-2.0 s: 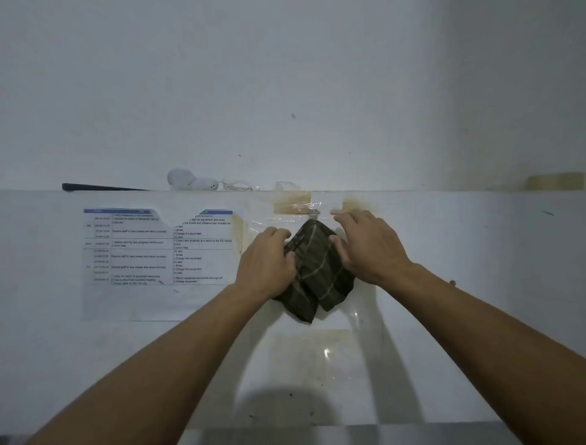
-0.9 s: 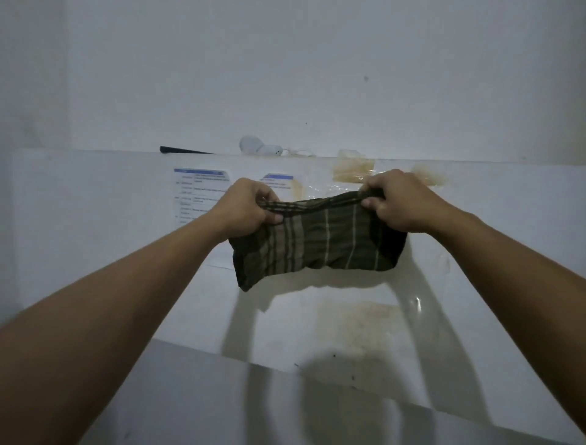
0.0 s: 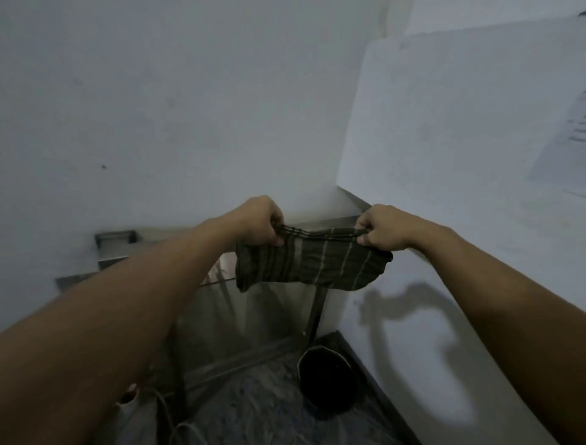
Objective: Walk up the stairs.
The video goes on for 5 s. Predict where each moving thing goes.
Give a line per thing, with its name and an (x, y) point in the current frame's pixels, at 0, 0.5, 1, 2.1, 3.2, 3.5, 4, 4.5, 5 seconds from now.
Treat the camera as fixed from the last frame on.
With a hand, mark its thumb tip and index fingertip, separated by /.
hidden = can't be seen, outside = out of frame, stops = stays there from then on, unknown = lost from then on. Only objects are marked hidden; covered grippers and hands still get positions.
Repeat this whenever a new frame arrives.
green striped rag: (313, 260) (154, 261) outside hidden hidden hidden hidden hidden hidden
left hand: (282, 242)/(282, 235) (117, 255)/(115, 251) outside unknown
right hand: (360, 241)/(360, 246) (203, 234)/(194, 237) outside unknown

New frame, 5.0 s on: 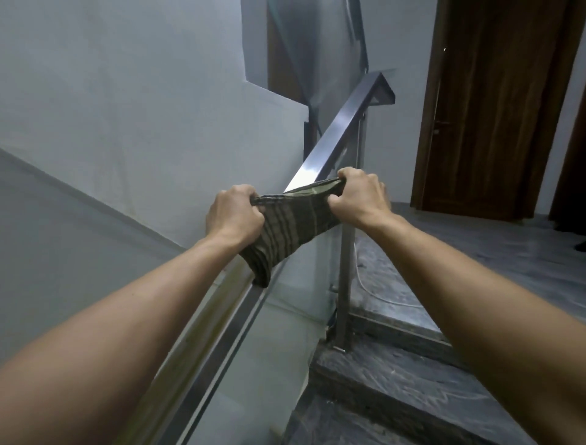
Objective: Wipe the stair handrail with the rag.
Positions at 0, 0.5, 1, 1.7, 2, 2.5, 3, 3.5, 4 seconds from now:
green striped rag: (293, 221) (299, 202) (303, 185) (305, 177) (298, 189) (280, 219) (266, 245) (238, 290) (190, 369)
left hand: (254, 206)/(260, 206) (275, 205)/(268, 185) (305, 213)/(285, 184) (304, 207)/(285, 179) (297, 223)/(277, 192) (281, 263)/(260, 230) (268, 271)/(232, 247) (235, 331)/(196, 299) (184, 427)/(132, 386)
right hand: (328, 197)/(330, 186) (299, 183)/(318, 149) (326, 181)/(309, 153) (330, 172)/(311, 148) (320, 186)/(304, 157) (301, 218)/(287, 186) (288, 242)/(263, 205) (263, 285)/(236, 247) (223, 363)/(192, 316)

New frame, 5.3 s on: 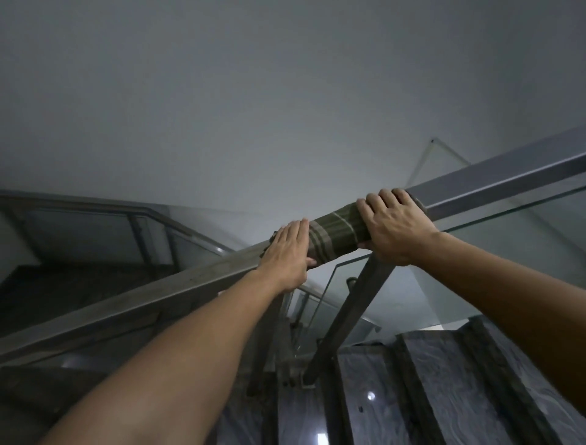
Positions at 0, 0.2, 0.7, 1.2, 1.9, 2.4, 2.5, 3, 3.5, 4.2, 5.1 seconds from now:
green striped rag: (335, 233) (297, 246) (228, 272) (176, 287) (116, 309) (78, 323) (74, 325) (47, 334) (5, 349) outside outside
left hand: (317, 258)/(305, 214) (279, 272)/(270, 231) (212, 296)/(206, 255) (160, 312)/(156, 273) (97, 329)/(97, 293) (64, 344)/(64, 307) (62, 344)/(60, 308) (39, 352)/(35, 318) outside outside outside
right hand: (353, 243)/(362, 203) (313, 256)/(323, 218) (239, 279)/(253, 245) (188, 292)/(198, 267) (121, 311)/(136, 286) (79, 325)/(94, 300) (74, 329)/(90, 304) (44, 344)/(59, 319) outside/(16, 335) outside outside

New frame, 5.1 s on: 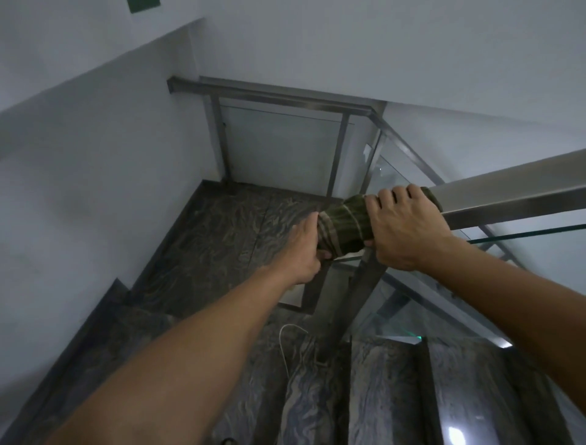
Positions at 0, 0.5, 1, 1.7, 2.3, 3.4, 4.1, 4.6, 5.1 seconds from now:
green striped rag: (346, 226) (331, 231) (322, 246) (300, 275) (281, 276) (300, 257) (324, 256) (322, 255) (313, 252)
left hand: (326, 255)/(319, 214) (328, 264)/(324, 226) (324, 274)/(314, 238) (291, 290)/(308, 281) (273, 260)/(293, 252) (302, 248)/(316, 235) (332, 249)/(348, 243) (334, 252)/(353, 250) (322, 247)/(342, 254)
right hand: (359, 240)/(371, 203) (335, 245)/(337, 207) (325, 244)/(324, 207) (297, 285)/(299, 250) (271, 290)/(293, 276) (287, 265)/(307, 266) (307, 254)/(325, 266) (309, 247)/(323, 262) (301, 242)/(307, 262)

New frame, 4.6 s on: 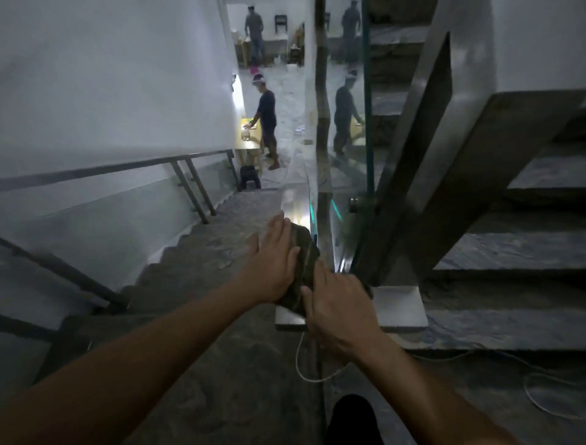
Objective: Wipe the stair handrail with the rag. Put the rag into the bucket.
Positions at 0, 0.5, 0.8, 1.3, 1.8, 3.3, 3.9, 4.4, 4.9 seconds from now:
green striped rag: (302, 266) (305, 280) (295, 274) (295, 242) (294, 212) (353, 315) (459, 402) outside outside
left hand: (295, 246)/(287, 218) (293, 262)/(297, 233) (293, 257)/(308, 228) (300, 221)/(318, 203) (302, 187)/(310, 182) (318, 359)/(330, 310) (427, 378)/(452, 359) outside outside
right hand: (303, 285)/(315, 265) (288, 307)/(328, 289) (276, 296)/(307, 273) (270, 261)/(311, 235) (271, 229)/(308, 204) (385, 338)/(398, 297) outside/(500, 430) outside unknown

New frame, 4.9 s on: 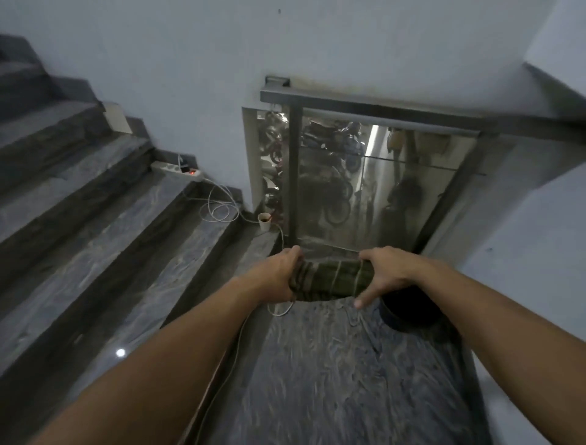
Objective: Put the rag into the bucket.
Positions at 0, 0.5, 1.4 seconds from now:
green striped rag: (331, 279) (365, 208) (417, 195)
left hand: (301, 299)/(302, 265) (361, 184)/(348, 196) (389, 178)/(391, 176)
right hand: (353, 306)/(361, 276) (378, 225)/(394, 212) (458, 207)/(447, 203)

